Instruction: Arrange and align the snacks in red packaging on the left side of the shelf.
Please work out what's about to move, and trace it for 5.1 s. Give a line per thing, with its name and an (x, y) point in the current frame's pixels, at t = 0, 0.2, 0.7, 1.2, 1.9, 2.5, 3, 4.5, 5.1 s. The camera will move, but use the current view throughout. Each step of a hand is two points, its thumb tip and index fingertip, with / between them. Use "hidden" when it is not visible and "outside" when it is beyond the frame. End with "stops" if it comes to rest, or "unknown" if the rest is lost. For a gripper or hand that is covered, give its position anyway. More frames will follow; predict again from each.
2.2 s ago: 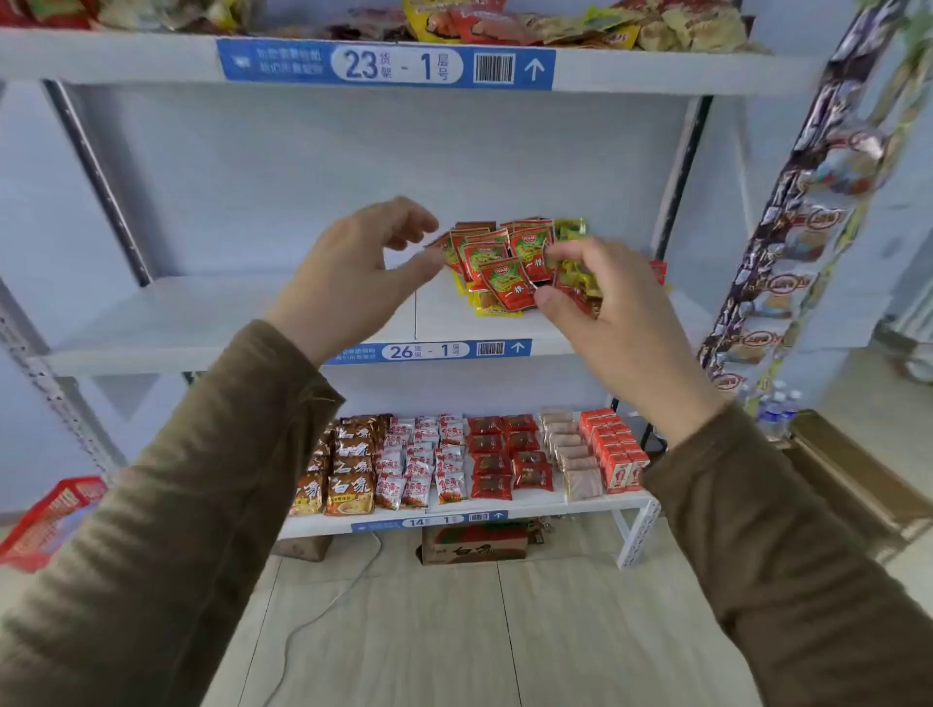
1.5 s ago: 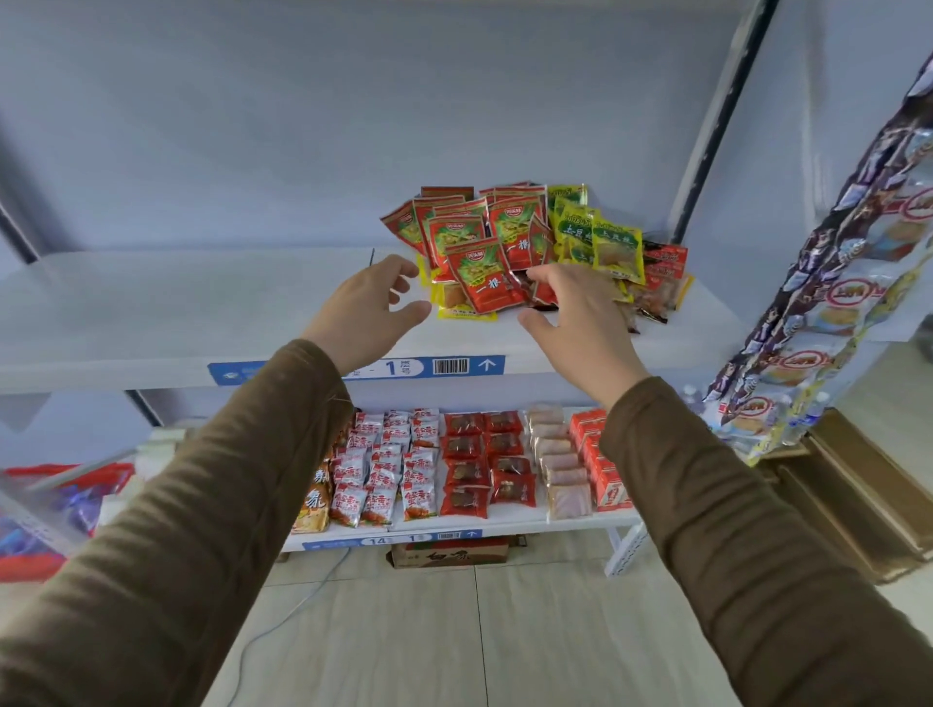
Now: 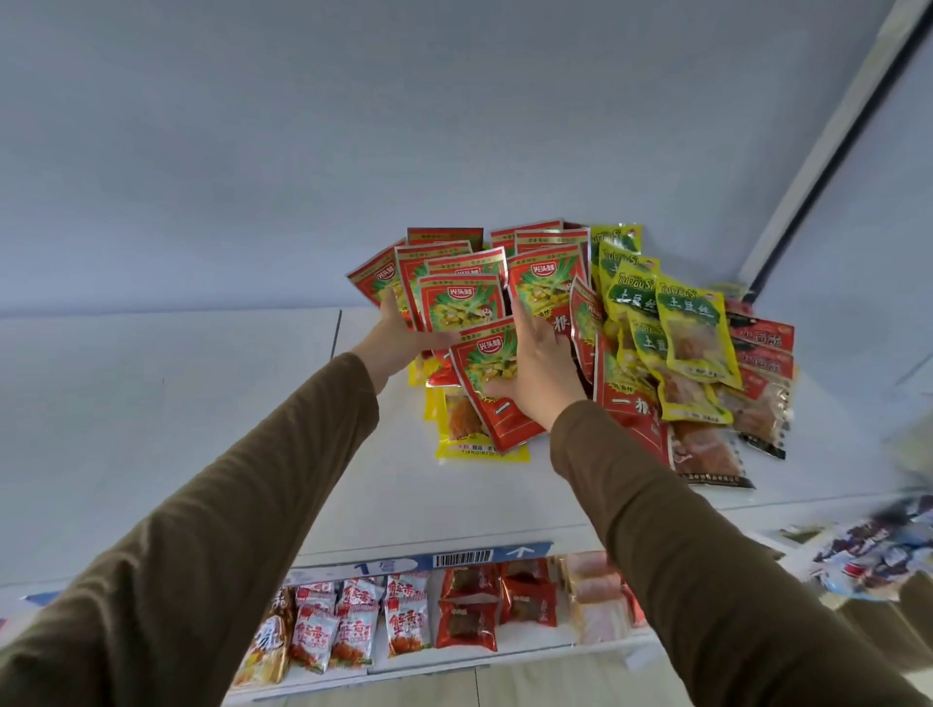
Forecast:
bunch of red snack packets: (464, 324) (461, 320) (450, 312) (452, 307) (442, 289) (357, 286) (318, 288) outside outside
left hand: (461, 338)/(426, 292) (462, 333)/(432, 293) (453, 330)/(419, 291) (463, 319)/(431, 299) (447, 297)/(422, 275) (349, 292)/(360, 301) (304, 313)/(324, 330) outside outside
right hand: (481, 386)/(519, 295) (483, 371)/(521, 285) (486, 329)/(510, 280) (480, 310)/(509, 272) (462, 281)/(498, 252) (462, 248)/(457, 242) (409, 321)/(438, 282) outside outside

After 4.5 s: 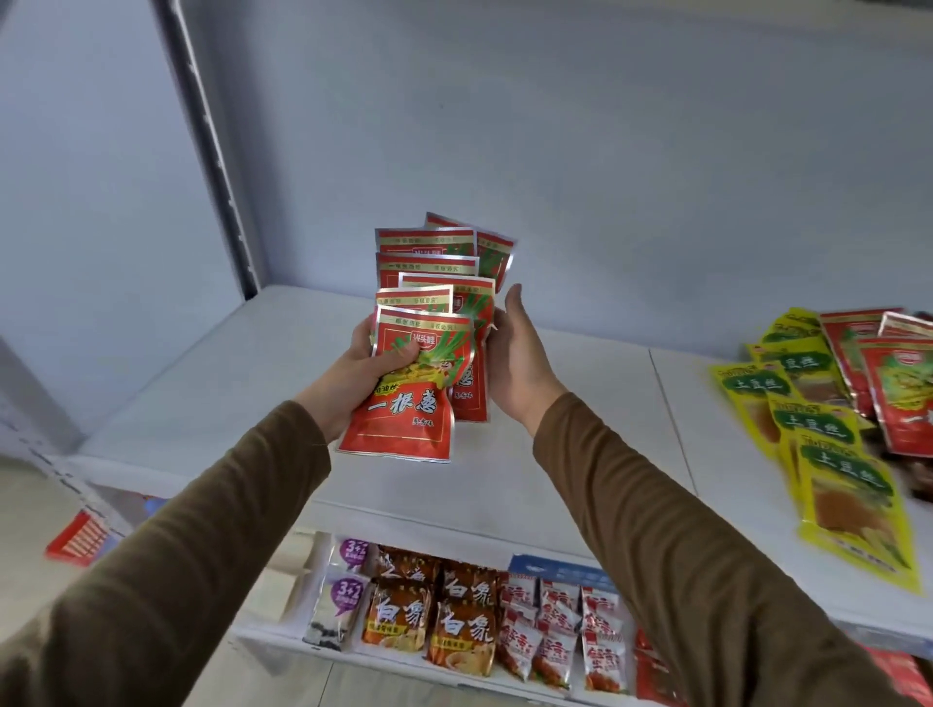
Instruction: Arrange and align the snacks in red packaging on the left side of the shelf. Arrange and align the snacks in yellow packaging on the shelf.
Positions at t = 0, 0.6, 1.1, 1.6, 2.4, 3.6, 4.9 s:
bunch of red snack packets: (427, 338) (279, 323) (266, 318) (264, 328) (252, 317) stops
bunch of yellow snack packets: (816, 437) (816, 437) (816, 437) (816, 437) (816, 437) (816, 437) (809, 381)
left hand: (419, 346)/(398, 329) (266, 322)/(261, 314) (260, 301)/(238, 284) (262, 300)/(227, 271) (394, 343)/(402, 298) (783, 461)/(753, 403) (829, 392)/(819, 384)
right hand: (508, 289)/(466, 302) (276, 307)/(291, 305) (267, 290)/(299, 293) (274, 298)/(331, 293) (420, 353)/(442, 324) (835, 502)/(872, 465) (831, 404)/(851, 375)

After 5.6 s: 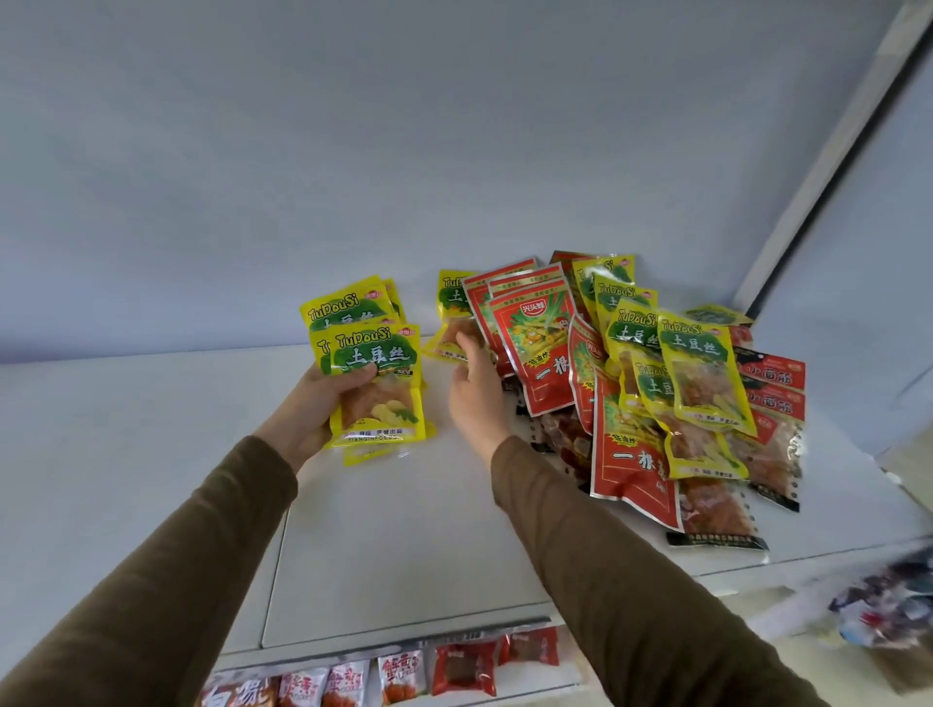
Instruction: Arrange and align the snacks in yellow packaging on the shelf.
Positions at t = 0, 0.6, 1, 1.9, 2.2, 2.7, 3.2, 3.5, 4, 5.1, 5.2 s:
bunch of yellow snack packets: (367, 367) (344, 380) (330, 381) (257, 399) outside outside outside outside outside outside outside
left hand: (377, 375)/(385, 357) (355, 384)/(362, 367) (342, 381)/(352, 361) (260, 405)/(252, 374) (42, 442)/(29, 399) outside outside outside outside (385, 467)/(386, 404) (414, 467)/(413, 405)
right hand: (463, 366)/(460, 334) (447, 342)/(493, 306) (417, 354)/(443, 317) (260, 400)/(286, 366) (45, 423)/(71, 393) outside outside outside outside (424, 473)/(425, 433) (454, 467)/(454, 429)

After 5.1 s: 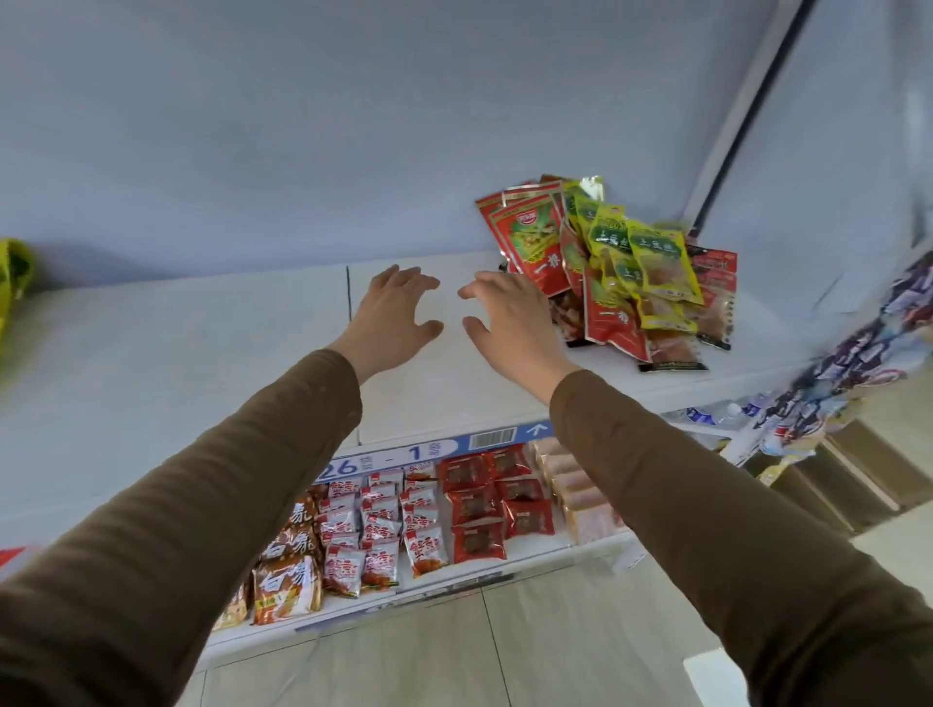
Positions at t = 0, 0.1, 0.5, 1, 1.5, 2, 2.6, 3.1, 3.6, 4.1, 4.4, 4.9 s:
bunch of yellow snack packets: (639, 262) (639, 262) (639, 262) (649, 248) (636, 233) (653, 218) (634, 200) (621, 190) (568, 213) (504, 231) (405, 248) (480, 224)
left hand: (437, 320)/(431, 279) (459, 320)/(452, 278) (531, 299)/(522, 260) (624, 251)/(602, 220) (621, 245)/(579, 220) (677, 230)/(614, 224) (652, 229)/(620, 215) (646, 220)/(626, 210) (582, 236)/(571, 228) (523, 251)/(511, 240) (429, 271)/(422, 255) (500, 245)/(494, 231)
right hand: (470, 316)/(466, 292) (492, 311)/(488, 288) (563, 297)/(561, 271) (633, 316)/(649, 245) (635, 286)/(651, 237) (627, 269)/(651, 228) (669, 217)/(674, 216) (649, 206)/(640, 200) (630, 227)/(613, 222) (534, 228)/(527, 213) (426, 257)/(454, 229) (513, 215)/(514, 217)

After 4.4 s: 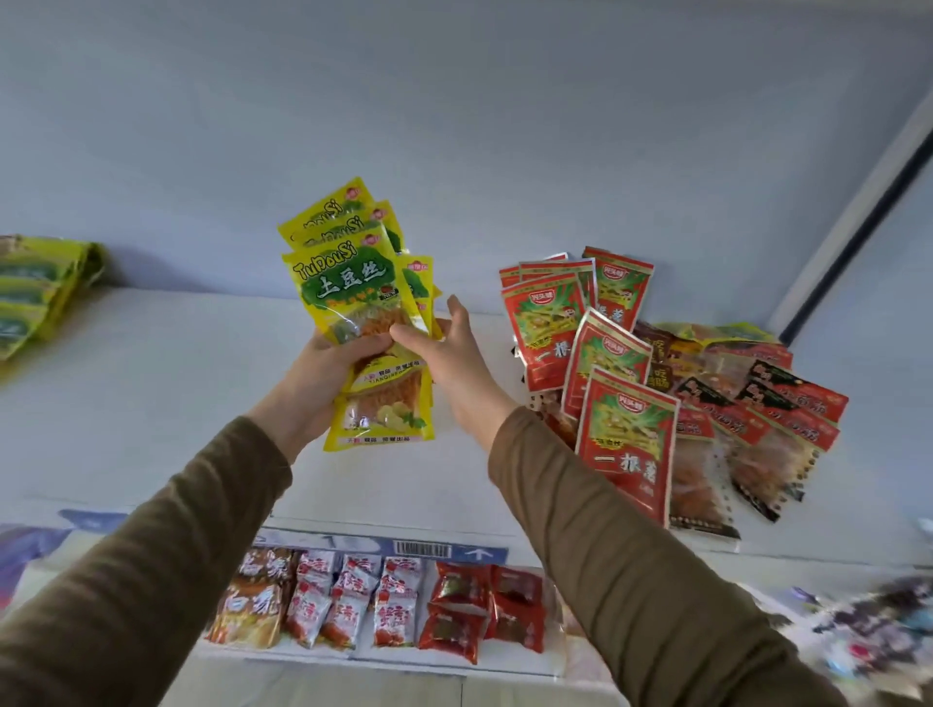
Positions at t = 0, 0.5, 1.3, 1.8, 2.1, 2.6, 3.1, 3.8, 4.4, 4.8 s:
bunch of yellow snack packets: (364, 313) (457, 301) (604, 291) (532, 291) (398, 308) (247, 319) (140, 323) (127, 343) (168, 273) (168, 273)
left hand: (389, 342)/(394, 321) (474, 328)/(481, 309) (651, 306)/(633, 301) (564, 322)/(565, 306) (392, 345)/(409, 326) (212, 343)/(233, 320) (85, 322)/(98, 312) (65, 325)/(30, 281) (80, 304)/(82, 261) (231, 345)/(247, 302)
right hand: (388, 326)/(447, 296) (494, 297)/(506, 297) (723, 305)/(707, 315) (662, 238)/(653, 221) (475, 243)/(454, 245) (212, 294)/(298, 243) (126, 296)/(141, 284) (86, 306)/(108, 283) (141, 306)/(175, 279) (246, 346)/(269, 311)

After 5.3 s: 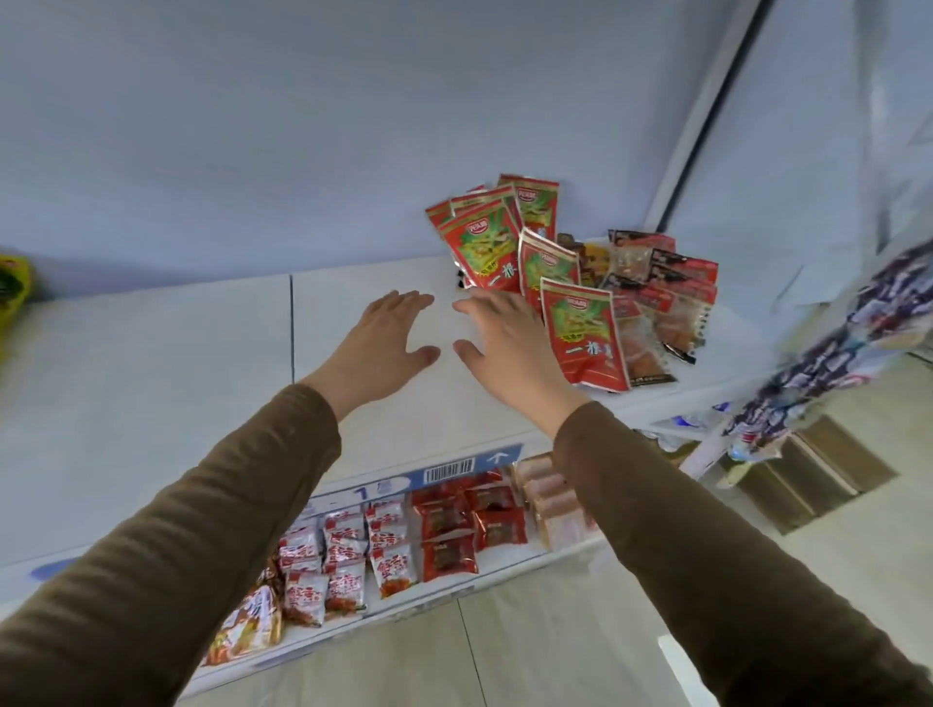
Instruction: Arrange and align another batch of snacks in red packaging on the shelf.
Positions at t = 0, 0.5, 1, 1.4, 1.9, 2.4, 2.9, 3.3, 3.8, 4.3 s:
bunch of red snack packets: (525, 270) (525, 270) (508, 288) (485, 270) (423, 271) (437, 276) (432, 267) (407, 263) (414, 272) (406, 264)
left hand: (435, 345)/(426, 292) (545, 313)/(537, 268) (563, 274)/(531, 236) (581, 266)/(561, 255) (470, 246)/(455, 258) (478, 240)/(459, 253) (486, 238)/(467, 242) (452, 233)/(440, 243) (461, 236)/(443, 247) (463, 240)/(428, 232)
right hand: (459, 340)/(458, 302) (561, 328)/(575, 284) (565, 330)/(570, 274) (553, 301)/(561, 241) (520, 236)/(534, 205) (498, 230)/(496, 225) (490, 202)/(482, 204) (547, 213)/(581, 192) (545, 213)/(562, 195) (505, 165)/(455, 196)

